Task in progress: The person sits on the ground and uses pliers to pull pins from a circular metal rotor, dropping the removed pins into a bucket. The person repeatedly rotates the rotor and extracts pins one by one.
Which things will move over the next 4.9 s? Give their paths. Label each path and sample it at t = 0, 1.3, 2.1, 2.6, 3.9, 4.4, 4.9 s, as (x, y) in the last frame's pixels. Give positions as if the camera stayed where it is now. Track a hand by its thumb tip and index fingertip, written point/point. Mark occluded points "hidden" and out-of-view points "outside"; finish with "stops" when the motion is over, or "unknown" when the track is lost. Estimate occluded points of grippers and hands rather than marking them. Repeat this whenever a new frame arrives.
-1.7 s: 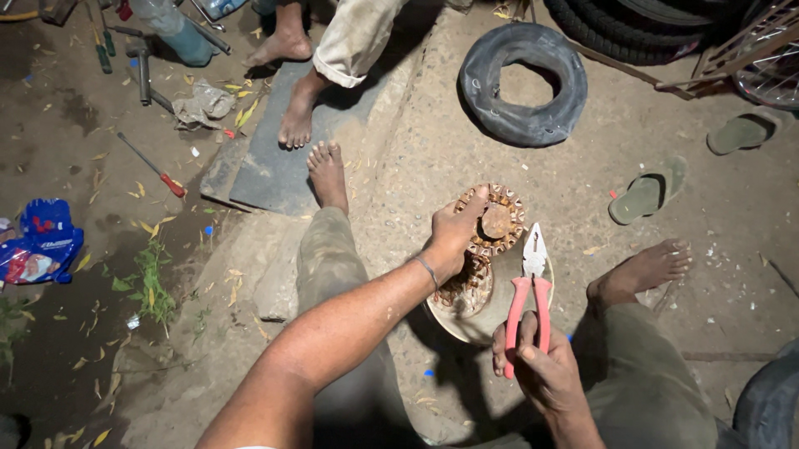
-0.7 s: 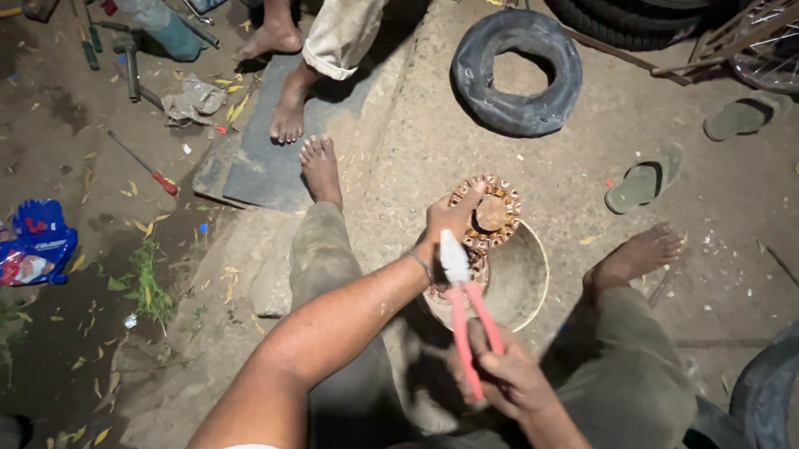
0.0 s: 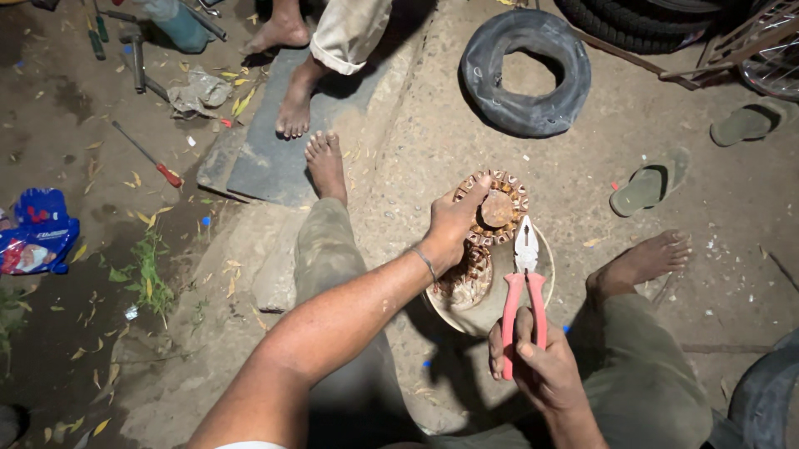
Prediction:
rusty circular metal rotor: (493, 208) (472, 189) (497, 216) (499, 212) (514, 200) (530, 178) (562, 179)
pink-handled pliers: (524, 282) (535, 280) (528, 288) (527, 287) (544, 284) (556, 271) (574, 284)
left hand: (486, 182)/(491, 186) (457, 163)/(466, 160) (501, 201)/(506, 192) (505, 192)/(512, 187) (527, 185)/(526, 181) (559, 168)/(545, 157) (573, 155)/(555, 156)
right hand: (527, 345)/(526, 347) (518, 317)/(528, 293) (520, 324)/(531, 294) (515, 322)/(530, 287) (524, 324)/(536, 299) (526, 281)/(532, 257) (539, 272)/(547, 259)

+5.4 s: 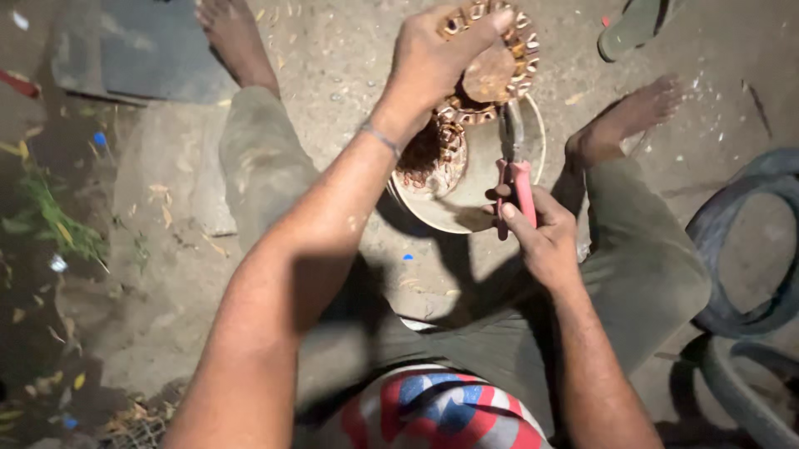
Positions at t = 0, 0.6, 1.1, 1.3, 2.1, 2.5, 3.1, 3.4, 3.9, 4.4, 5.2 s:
rusty circular metal rotor: (487, 65) (500, 74) (488, 73) (488, 59) (483, 69) (482, 74) (487, 79) (481, 86) (449, 70) (451, 72) (486, 91)
pink-handled pliers: (516, 168) (513, 168) (498, 204) (507, 185) (494, 194) (496, 200) (480, 200) (475, 192) (469, 174) (476, 181) (452, 193)
left hand: (507, 19)/(506, 18) (525, 46)/(504, 40) (473, 33)/(492, 22) (456, 7)/(483, 5) (445, 16)/(476, 7) (478, 53)/(470, 38) (488, 36)/(492, 26) (485, 37)/(487, 35) (452, 17)/(448, 18) (463, 33)/(441, 27) (504, 102)/(481, 78)
right hand: (506, 207)/(501, 191) (502, 196)/(514, 177) (501, 246)/(476, 219) (516, 236)/(477, 199) (518, 261)/(459, 233) (520, 248)/(489, 251) (471, 241)/(460, 246) (460, 218)/(469, 218) (460, 210)/(463, 198) (465, 227)/(465, 219) (437, 227)/(443, 222)

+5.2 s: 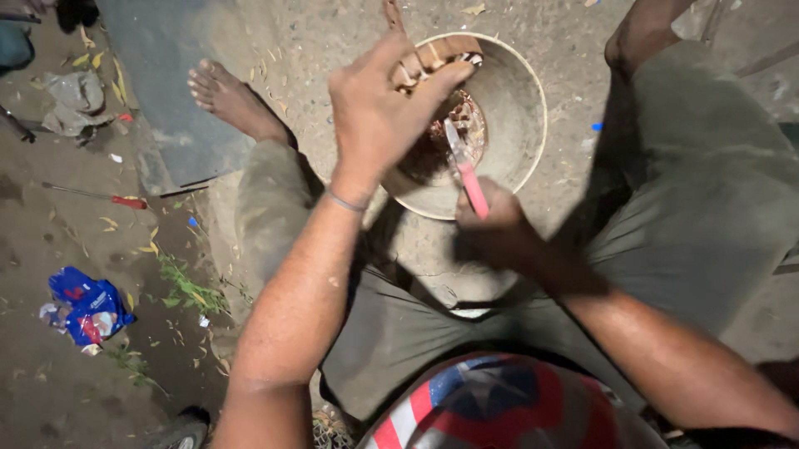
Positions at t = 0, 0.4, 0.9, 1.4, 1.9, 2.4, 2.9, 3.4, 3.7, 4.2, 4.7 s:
rusty circular metal rotor: (431, 65) (423, 90) (428, 58) (413, 54) (427, 65) (421, 62) (401, 69) (382, 69) (396, 68) (432, 80) (409, 55)
pink-handled pliers: (464, 170) (468, 201) (476, 186) (482, 200) (468, 196) (474, 190) (466, 155) (478, 156) (477, 153) (473, 162) (482, 166)
left hand: (453, 67)/(422, 53) (416, 51)/(408, 38) (363, 18)/outside (343, 22)/outside (363, 37)/(410, 2) (399, 38)/(402, 5) (374, 23)/(384, 33) (347, 26)/(364, 41) (387, 37)/(372, 38) (462, 81)/(420, 76) (340, 20)/(381, 2)
right hand: (459, 211)/(466, 203) (464, 279)/(463, 265) (502, 273)/(475, 258) (492, 286)/(456, 256) (490, 282)/(424, 244) (471, 257)/(471, 253) (479, 175)/(498, 161) (476, 203)/(483, 204) (483, 206)/(478, 183) (477, 210)/(480, 194) (511, 207)/(483, 226)

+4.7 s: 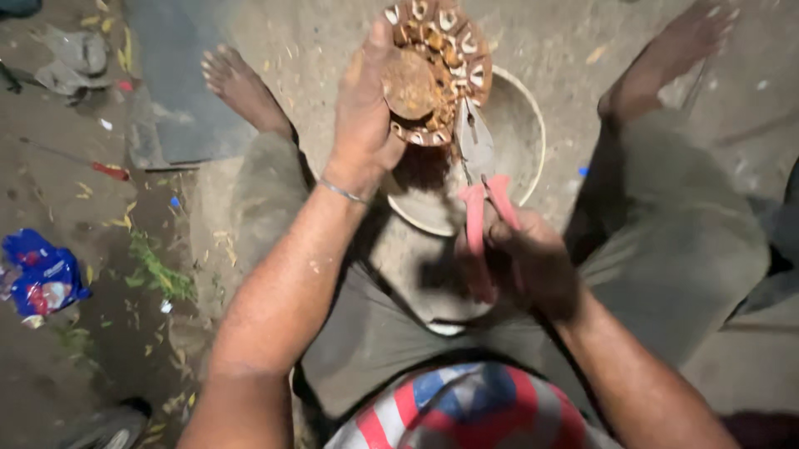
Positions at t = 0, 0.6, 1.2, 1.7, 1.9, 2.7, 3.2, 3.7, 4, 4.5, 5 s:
rusty circular metal rotor: (431, 75) (415, 69) (438, 82) (446, 87) (422, 78) (422, 70) (465, 101) (440, 63) (445, 66) (427, 76) (484, 127)
pink-handled pliers: (483, 187) (519, 141) (482, 164) (487, 185) (480, 199) (485, 163) (487, 179) (486, 172) (489, 170) (541, 140) (556, 133)
left hand: (374, 31)/(411, 23) (369, 33)/(396, 24) (454, 93)/(420, 88) (440, 66)/(421, 48) (360, 50)/(403, 29) (414, 54)/(401, 53) (484, 118)/(454, 95) (401, 20)/(428, 11) (392, 29)/(428, 18) (377, 38)/(410, 31) (461, 85)/(486, 81)
right hand: (505, 228)/(475, 244) (495, 191)/(491, 167) (479, 209)/(481, 193) (487, 220)/(478, 236) (504, 239)/(484, 272) (480, 210)/(484, 190) (480, 205)/(478, 208) (494, 234)/(460, 180) (515, 232)/(475, 219) (508, 183)/(497, 172) (515, 172)/(514, 161)

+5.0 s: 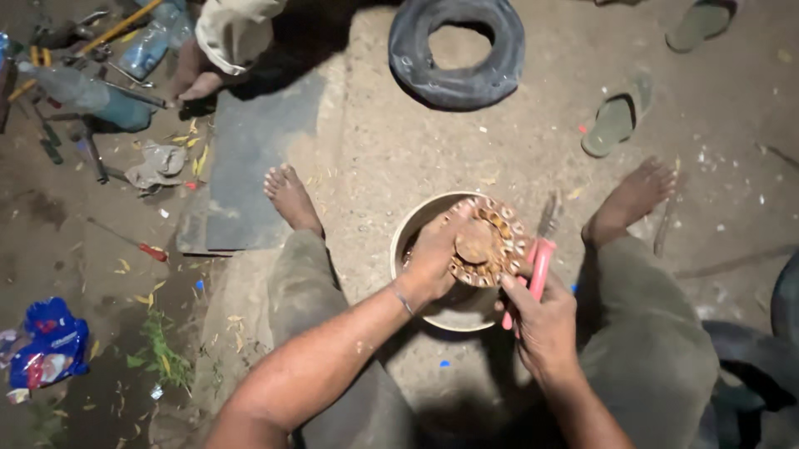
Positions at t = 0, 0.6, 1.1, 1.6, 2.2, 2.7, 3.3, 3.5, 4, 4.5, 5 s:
rusty circular metal rotor: (482, 241) (464, 259) (432, 224) (432, 237) (451, 233) (430, 223) (460, 237) (464, 235) (446, 220) (445, 223) (462, 227)
pink-handled pliers: (541, 249) (495, 252) (485, 282) (479, 286) (479, 282) (458, 269) (491, 296) (489, 293) (470, 268) (471, 273) (482, 285)
left hand: (463, 208)/(483, 206) (464, 220)/(483, 229) (410, 183)/(455, 189) (412, 199)/(455, 205) (434, 205)/(466, 203) (415, 197)/(441, 197) (440, 208)/(459, 207) (446, 204)/(464, 207) (430, 193)/(443, 203) (426, 196)/(443, 205) (445, 198)/(462, 210)
right hand: (508, 279)/(507, 271) (480, 295)/(493, 272) (483, 322)/(478, 317) (474, 321)/(477, 317) (466, 321)/(464, 320) (454, 310)/(470, 314) (478, 333)/(482, 338) (476, 340)/(474, 334) (463, 322)/(461, 303) (469, 323)/(462, 310) (473, 331)/(468, 326)

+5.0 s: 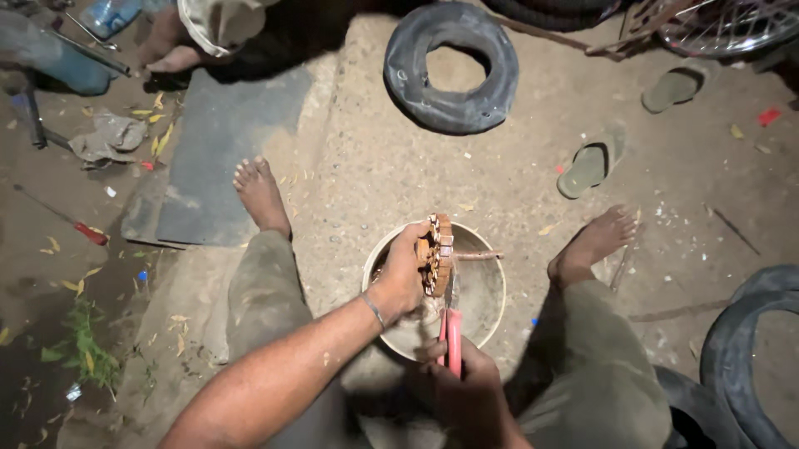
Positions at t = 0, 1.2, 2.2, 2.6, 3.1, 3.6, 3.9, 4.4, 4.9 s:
rusty circular metal rotor: (438, 256) (440, 269) (434, 249) (433, 248) (419, 246) (413, 248) (418, 253) (427, 247) (440, 244)
pink-handled pliers: (451, 316) (453, 308) (453, 292) (455, 297) (449, 304) (453, 314) (453, 314) (459, 304) (474, 295)
left hand: (425, 224)/(440, 239) (430, 239)/(442, 252) (422, 220)/(436, 231) (423, 210)/(437, 225) (408, 209)/(437, 222) (410, 211)/(428, 223) (415, 220)/(430, 231) (422, 217)/(433, 235) (436, 210)/(442, 237)
right hand: (436, 362)/(432, 356) (443, 356)/(438, 347) (441, 341)/(441, 328) (446, 344)/(458, 308) (443, 356)/(441, 323) (455, 363)/(455, 323) (452, 361)/(460, 332) (449, 348)/(459, 326) (461, 340)/(468, 322)

